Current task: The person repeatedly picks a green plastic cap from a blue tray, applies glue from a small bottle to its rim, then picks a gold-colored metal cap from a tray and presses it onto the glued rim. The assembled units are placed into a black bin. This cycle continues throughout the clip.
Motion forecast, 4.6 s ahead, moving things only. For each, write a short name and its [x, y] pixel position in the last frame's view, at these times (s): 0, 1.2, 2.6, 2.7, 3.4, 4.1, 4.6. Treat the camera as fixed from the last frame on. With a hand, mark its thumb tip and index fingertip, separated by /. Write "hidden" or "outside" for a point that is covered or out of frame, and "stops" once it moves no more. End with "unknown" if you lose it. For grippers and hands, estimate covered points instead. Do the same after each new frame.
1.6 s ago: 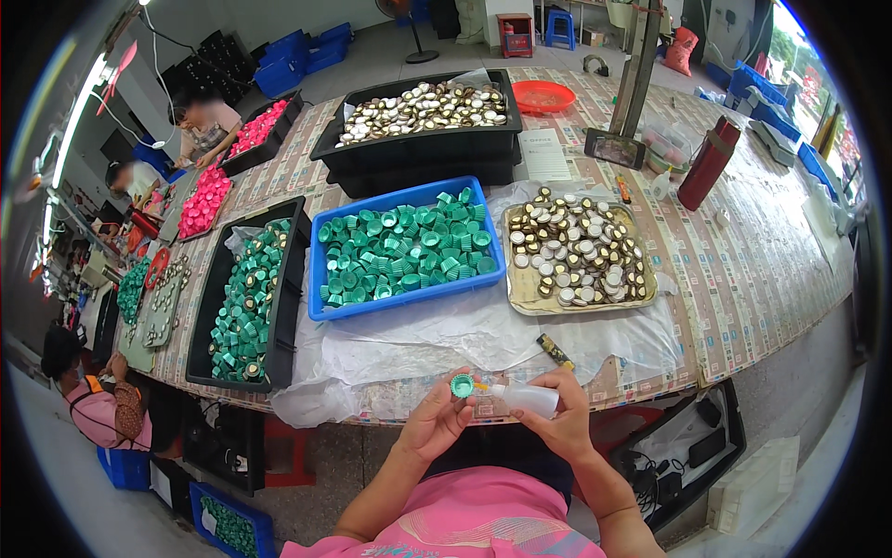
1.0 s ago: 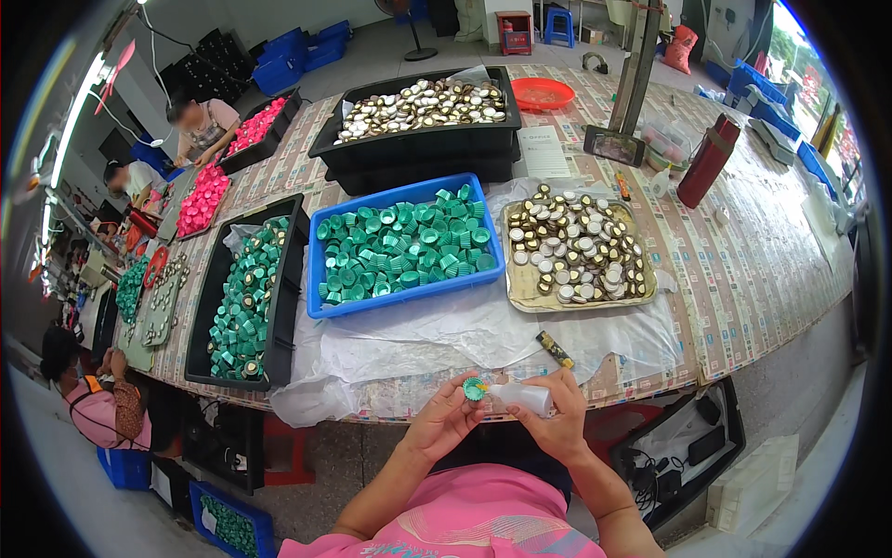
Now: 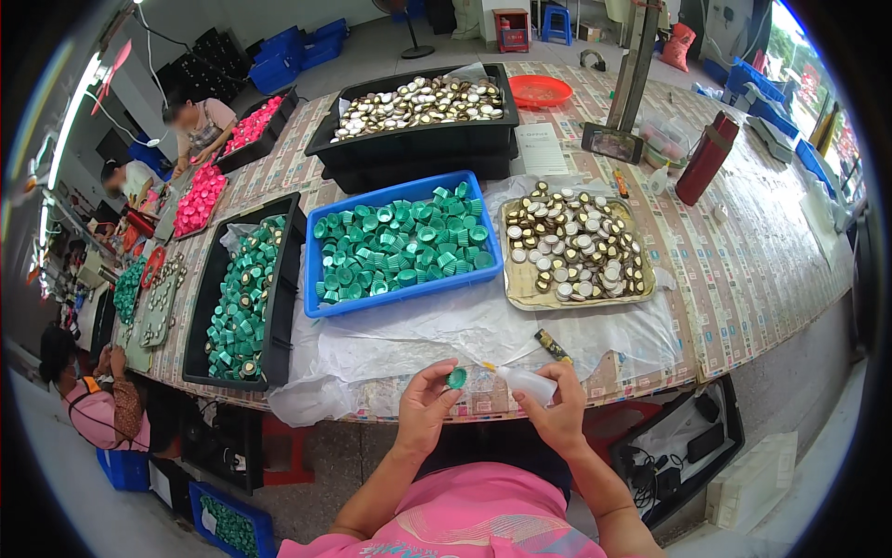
small white glue bottle: [527, 384] [497, 373] stops
green plastic cap: [456, 378] [456, 383] [482, 397] [482, 397] [472, 394] hidden hidden
gold metal cap: hidden [539, 287] [487, 397] [487, 397] hidden hidden hidden
left hand: [457, 393]/[449, 368] [445, 394]/[453, 367] [473, 402]/[486, 379] [473, 401]/[486, 379] [469, 392]/[478, 384] [253, 303]/[231, 290] [389, 281]/[370, 234]
right hand: [517, 393]/[537, 376] [552, 283]/[543, 274] [493, 409]/[490, 385] [493, 409]/[490, 386] [490, 414]/[487, 388] [493, 411]/[489, 402] [499, 413]/[495, 401]

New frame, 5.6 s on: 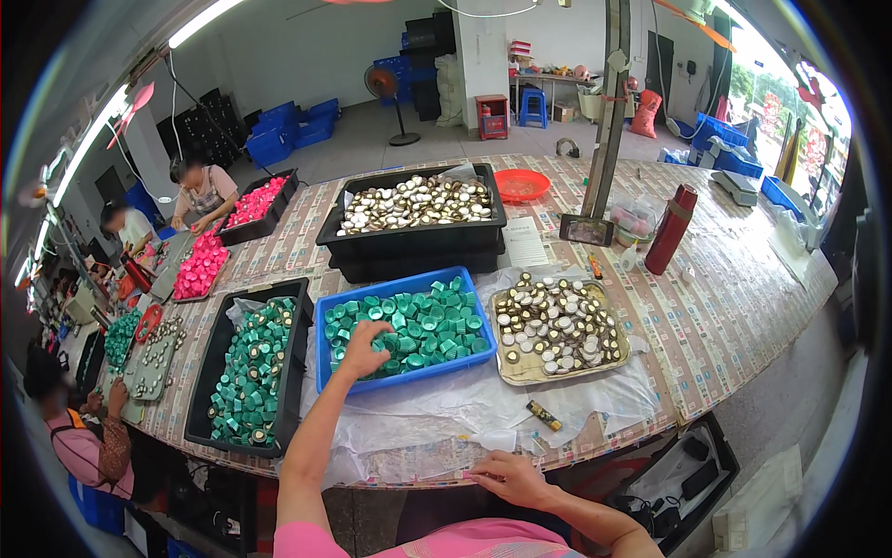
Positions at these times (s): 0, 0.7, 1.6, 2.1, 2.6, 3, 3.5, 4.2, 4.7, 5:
small white glue bottle: [495, 441] [495, 441] [495, 441] [505, 439] [522, 445] [517, 446] [511, 448] [520, 444] [499, 441] [496, 438]
handful of green plastic caps: [382, 342] [360, 343] [397, 393] [437, 450] [454, 462] [460, 466] [465, 469] [452, 457] [444, 452] [443, 457]
left hand: [385, 352]/[389, 330] [354, 330]/[354, 318] [379, 374]/[397, 360] [428, 427]/[449, 418] [443, 438]/[468, 436] [448, 445]/[468, 441] [454, 451]/[479, 455] [463, 459]/[451, 438] [454, 454]/[438, 433] [447, 456]/[440, 428]
right hand: [477, 480]/[473, 474] [483, 481]/[476, 473] [510, 441]/[511, 425] [501, 449]/[505, 428] [511, 458]/[522, 438] [505, 457]/[519, 439] [499, 457]/[513, 440] [511, 452]/[527, 437] [497, 449]/[506, 432] [514, 403]/[512, 394]

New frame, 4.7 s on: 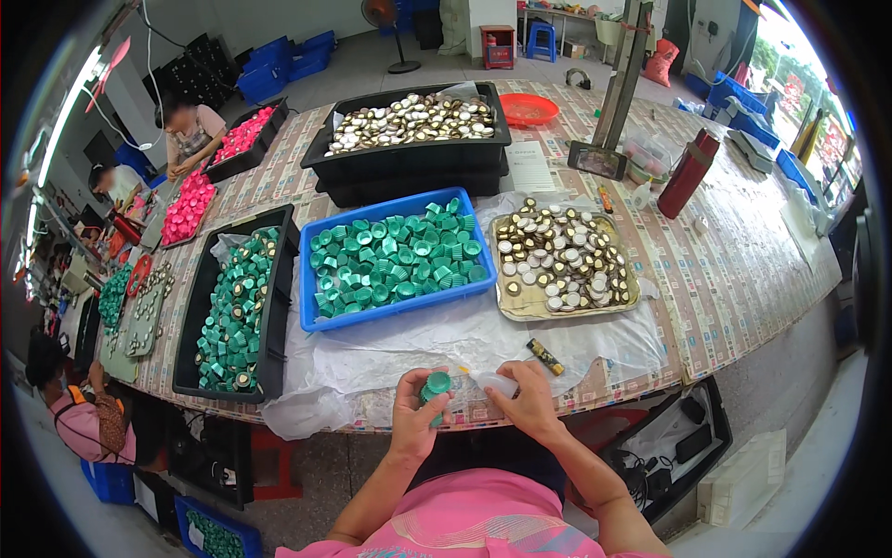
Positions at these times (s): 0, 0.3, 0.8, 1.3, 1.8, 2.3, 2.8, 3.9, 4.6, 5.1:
handful of green plastic caps: [435, 395] [435, 400] [441, 412] [456, 414] [459, 419] stops
gold metal cap: hidden hidden [522, 293] [478, 396] [476, 402] [479, 403] [483, 401] [480, 409] hidden hidden
left hand: [446, 398]/[429, 373] [438, 399]/[432, 366] [435, 397]/[453, 375] [451, 406]/[465, 383] [461, 409]/[473, 387] [468, 412]/[473, 392] [473, 409]/[474, 391] [486, 412]/[487, 399] [483, 416]/[482, 402] [485, 418]/[480, 403]
right hand: [492, 392]/[503, 374] [513, 342]/[511, 331] [523, 298]/[517, 290] [481, 412]/[479, 383] [480, 416]/[478, 388] [480, 419]/[481, 391] [488, 412]/[490, 390] [490, 420]/[486, 393] stops

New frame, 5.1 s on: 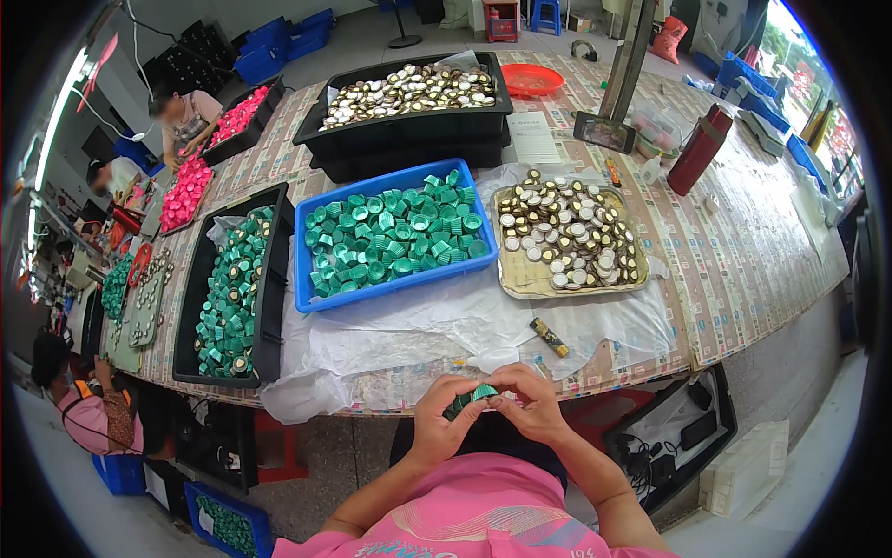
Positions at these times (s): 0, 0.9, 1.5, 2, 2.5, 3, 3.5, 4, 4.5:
small white glue bottle: hidden hidden hidden [495, 364] [495, 365] [508, 367] [526, 382] [526, 383] [536, 375]
handful of green plastic caps: [464, 402] [463, 402] [436, 401] [229, 349] [372, 368] [433, 390] [452, 394] [459, 397] [451, 388]
left hand: [485, 403]/[479, 387] [481, 405]/[477, 388] [444, 387]/[448, 374] [208, 335]/[221, 324] [362, 355]/[378, 332] [426, 375]/[443, 355] [449, 380]/[459, 363] [457, 384]/[468, 367] [455, 383]/[452, 363]
right hand: [491, 400]/[489, 382] [490, 402]/[485, 387] [481, 405]/[483, 386] [481, 403]/[477, 397] [493, 371]/[492, 351] [501, 379]/[511, 357] [512, 393]/[531, 371] [512, 392]/[530, 374] [523, 384]/[543, 367]

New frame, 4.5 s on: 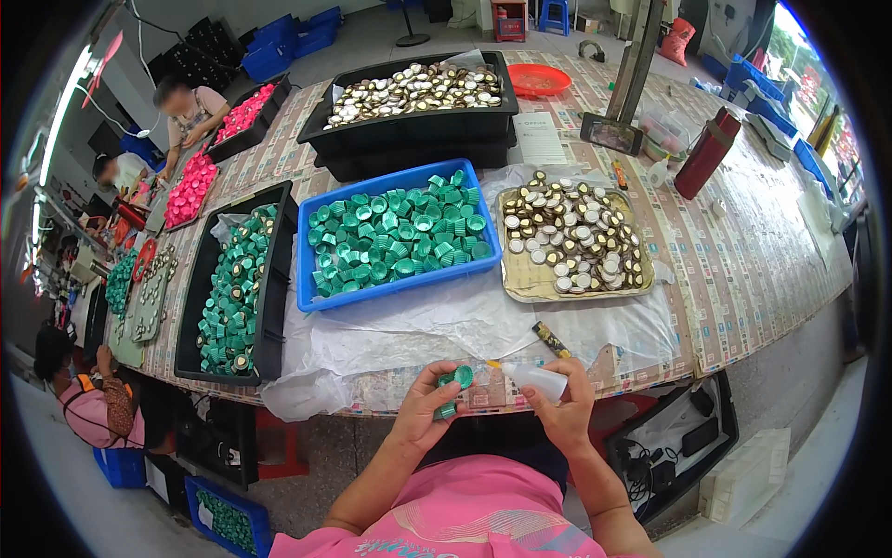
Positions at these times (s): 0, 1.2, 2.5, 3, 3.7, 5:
small white glue bottle: [537, 379] [499, 372] stops
handful of green plastic caps: [452, 391] [446, 399] [454, 399] [456, 399] [462, 411] [466, 410]
gold metal cap: hidden hidden [538, 274] [485, 379] [479, 395] [478, 397]
left hand: [456, 385]/[453, 365] [439, 390]/[455, 366] [449, 387]/[464, 368] [446, 384]/[469, 366] [459, 395]/[482, 380] [480, 397]/[488, 388]
right hand: [524, 388]/[544, 372] [541, 257]/[538, 254] [542, 284]/[541, 268] [489, 394]/[490, 368] [484, 411]/[479, 380] [483, 414]/[479, 384]

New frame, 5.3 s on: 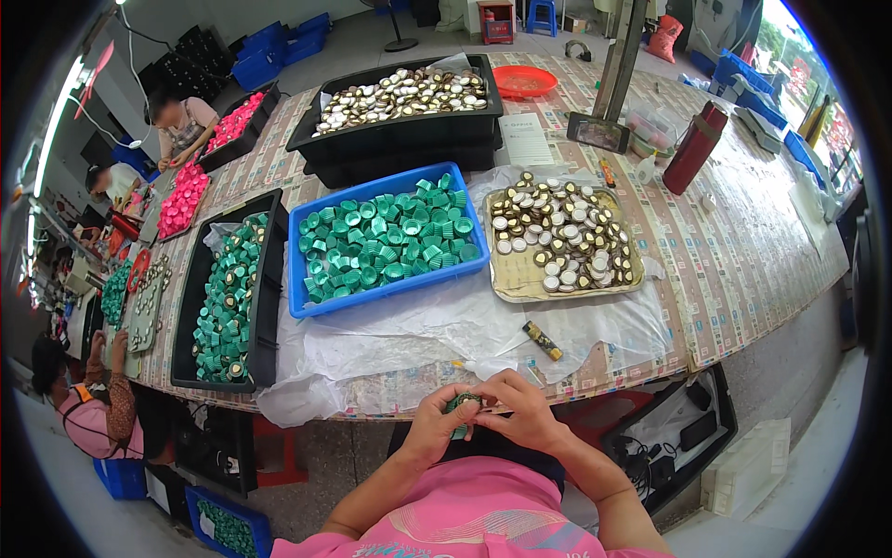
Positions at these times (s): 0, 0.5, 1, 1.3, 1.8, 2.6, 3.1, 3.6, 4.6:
small white glue bottle: [490, 371] [490, 371] [490, 371] [489, 370] [506, 376] [514, 398] [512, 397] [518, 400] [492, 376]
handful of green plastic caps: [459, 413] [441, 402] [236, 346] [360, 374] [432, 402] [446, 409] [447, 408] [449, 407] [431, 398]
left hand: [473, 401]/[480, 393] [453, 394]/[455, 384] [222, 330]/[212, 318] [347, 349]/[367, 339] [422, 382]/[443, 368] [435, 386]/[464, 383] [436, 386]/[465, 384] [444, 393]/[460, 378] [433, 406]/[424, 372]
right hand: [476, 418]/[471, 390] [477, 416]/[477, 392] [488, 400]/[486, 389] [494, 370]/[495, 353] [496, 387]/[511, 365] [497, 410]/[513, 386] [497, 406]/[514, 383] [501, 409]/[518, 388] [490, 384]/[498, 365]

